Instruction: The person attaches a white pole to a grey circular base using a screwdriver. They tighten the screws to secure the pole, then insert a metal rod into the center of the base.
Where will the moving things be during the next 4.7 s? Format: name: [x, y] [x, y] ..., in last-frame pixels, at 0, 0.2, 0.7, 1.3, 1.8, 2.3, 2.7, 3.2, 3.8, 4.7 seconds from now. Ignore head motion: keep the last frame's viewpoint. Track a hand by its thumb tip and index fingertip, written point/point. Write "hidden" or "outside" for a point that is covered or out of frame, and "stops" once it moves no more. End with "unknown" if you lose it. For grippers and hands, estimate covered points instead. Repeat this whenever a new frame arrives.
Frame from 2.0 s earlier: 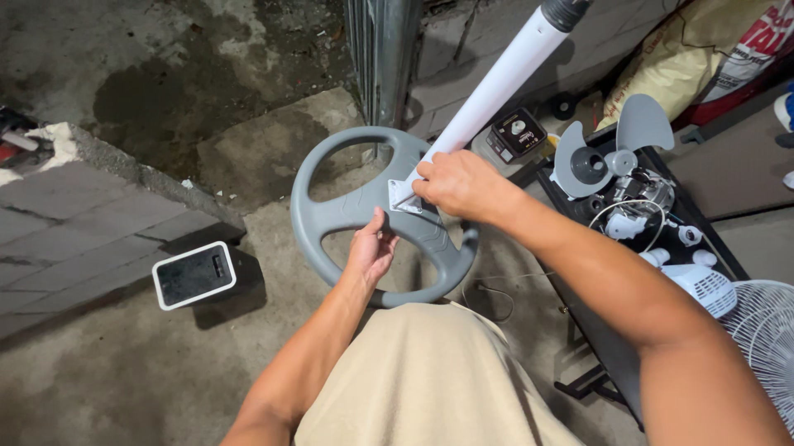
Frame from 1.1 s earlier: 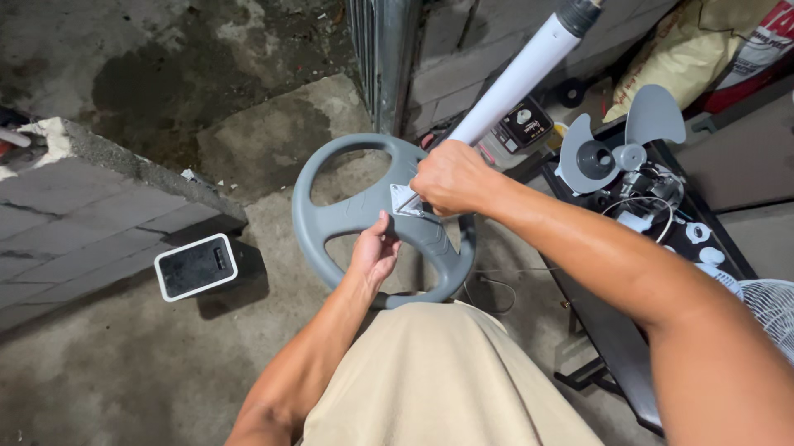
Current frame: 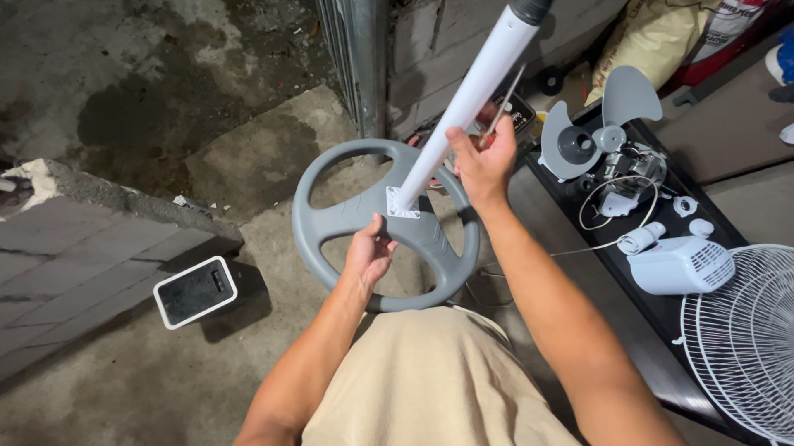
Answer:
grey round fan base with white pole: [398, 209] [398, 211] [390, 209] [386, 236] [386, 249] [377, 259] stops
red-handled screwdriver: [496, 119] [485, 116] [430, 159] [416, 203] [407, 228] [400, 252] [402, 261] [402, 262] [460, 267] [580, 236]
left hand: [376, 213]/[386, 214] [375, 216]/[385, 216] [370, 206]/[358, 187] [410, 193]/[392, 162] [390, 243]/[383, 220] [382, 261]/[380, 243] [383, 264]/[383, 251] [379, 262]/[377, 250] [429, 263]/[427, 258] [530, 266]/[528, 266]
right hand: [452, 129]/[471, 115] [439, 123]/[451, 110] [391, 175]/[403, 156] [385, 213]/[391, 207] [396, 237]/[391, 233] [390, 251]/[389, 253] [392, 262]/[391, 262] [393, 263]/[392, 265] [452, 258]/[449, 259] [575, 237]/[582, 231]

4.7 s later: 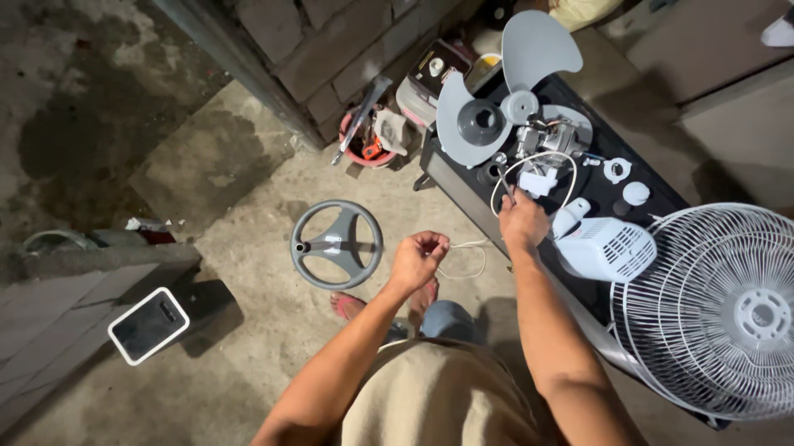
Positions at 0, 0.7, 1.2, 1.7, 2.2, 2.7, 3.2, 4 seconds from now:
red-handled screwdriver: [510, 195] [516, 191] [482, 188] [398, 204] [348, 216] [332, 223] [327, 223] [323, 244]
left hand: [447, 246]/[447, 245] [457, 215]/[457, 221] [440, 205]/[462, 191] [362, 219]/[366, 210] [312, 231]/[310, 225] [295, 236]/[295, 231] [296, 239]/[298, 234] [297, 263]/[304, 255]
right hand: [504, 197]/[512, 188] [507, 189]/[512, 192] [465, 197]/[457, 196] [376, 206]/[381, 210] [325, 219]/[328, 215] [311, 227]/[312, 224] [307, 225]/[311, 228] [304, 253]/[307, 251]

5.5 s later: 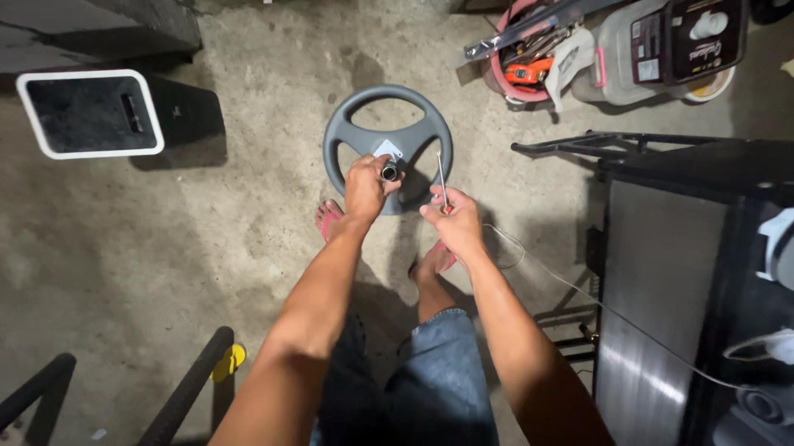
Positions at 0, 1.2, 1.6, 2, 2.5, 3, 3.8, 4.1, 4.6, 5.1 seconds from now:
grey round fan base with white pole: [388, 151] outside outside [401, 338] [435, 361] [401, 368] [368, 363] [369, 349] [351, 337] [357, 339]
red-handled screwdriver: [444, 198] [753, 404] hidden hidden hidden hidden hidden hidden hidden hidden
right hand: [422, 210]/[431, 189] [444, 392]/[513, 368] unknown

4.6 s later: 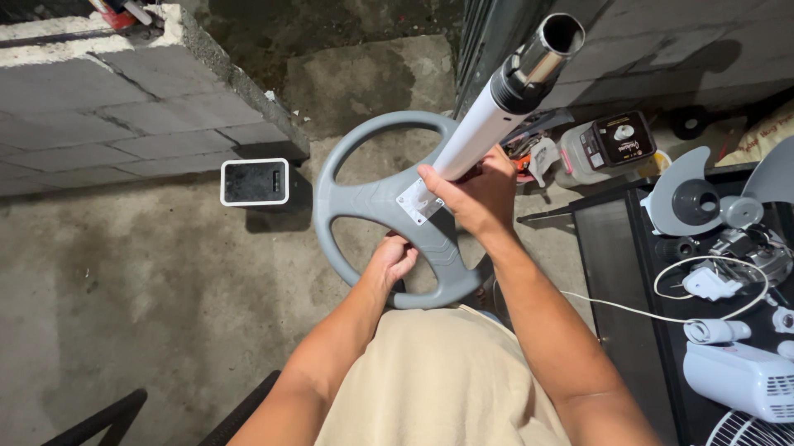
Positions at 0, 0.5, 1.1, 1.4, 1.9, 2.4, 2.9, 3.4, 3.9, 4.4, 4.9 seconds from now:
grey round fan base with white pole: [417, 204] [420, 202] [429, 198] [429, 198] [428, 197] [425, 200] [424, 199] [443, 198] [432, 185] [426, 180] [436, 187]
red-handled screwdriver: hidden hidden hidden hidden hidden hidden hidden hidden hidden [485, 188] [506, 199]
left hand: [415, 231]/[418, 220] [413, 230]/[415, 217] [403, 222]/[408, 221] [414, 219]/[415, 224] [408, 218]/[418, 216] [406, 220]/[414, 217] [400, 203]/[416, 209] [419, 203]/[422, 216] [433, 191]/[426, 153] [433, 191]/[435, 170] [438, 196]/[435, 184]
right hand: [424, 171]/[449, 151] [430, 169]/[452, 159] [441, 167]/[461, 160] [441, 168]/[461, 159] [441, 170]/[461, 163] [433, 178]/[450, 176] [439, 177]/[454, 169] [454, 165]/[476, 156] [425, 175]/[444, 155] [467, 187]/[472, 182] [500, 199]/[501, 199]

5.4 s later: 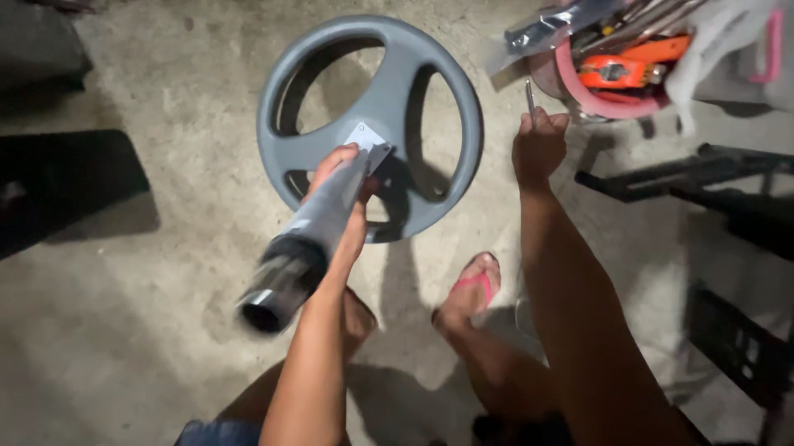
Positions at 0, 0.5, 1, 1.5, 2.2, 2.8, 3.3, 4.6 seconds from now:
grey round fan base with white pole: [366, 145] [367, 151] [341, 185] hidden hidden hidden hidden hidden
red-handled screwdriver: [532, 111] [539, 98] [565, 153] [769, 423] hidden hidden hidden hidden
left hand: [359, 193]/[354, 152] [360, 180]/[339, 155] [330, 205]/[303, 169] unknown
right hand: [525, 117]/[533, 112] [532, 99]/[536, 101] [545, 150]/[544, 153] [718, 396]/[680, 369] unknown

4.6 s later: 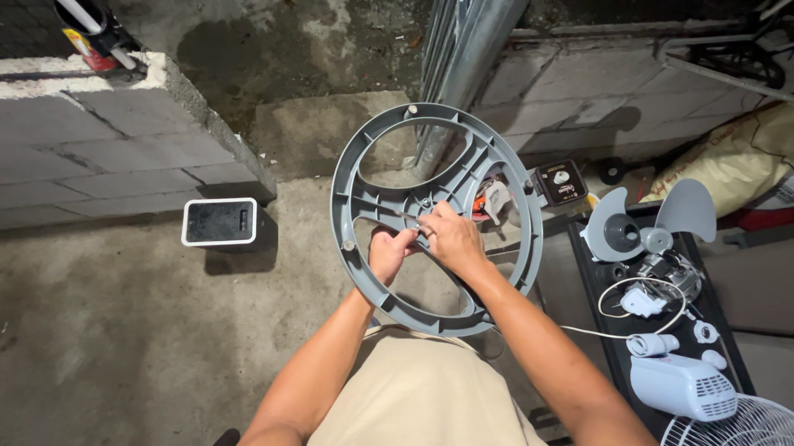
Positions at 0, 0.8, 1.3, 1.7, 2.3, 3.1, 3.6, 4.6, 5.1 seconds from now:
grey round fan base with white pole: [428, 216] [427, 219] [430, 216] [442, 219] [449, 215] [491, 242] [504, 245] [429, 221] [411, 210]
red-handled screwdriver: [419, 221] [426, 225] [427, 223] [442, 224] [462, 220] [629, 305] [640, 307] hidden hidden
left hand: [412, 231]/[417, 233] [413, 234]/[418, 235] [419, 230]/[422, 239] [432, 232]/[429, 235] [429, 228]/[420, 240] [469, 253]/[469, 253] [482, 260]/[484, 259] [411, 242]/[418, 204] [416, 250]/[434, 223]
right hand: [426, 228]/[422, 223] [422, 230]/[422, 226] [428, 226]/[424, 218] [437, 232]/[436, 226] [454, 221]/[451, 209] [613, 303]/[619, 304] [633, 298]/[634, 303] [427, 222]/[415, 211] [424, 223]/[412, 210]

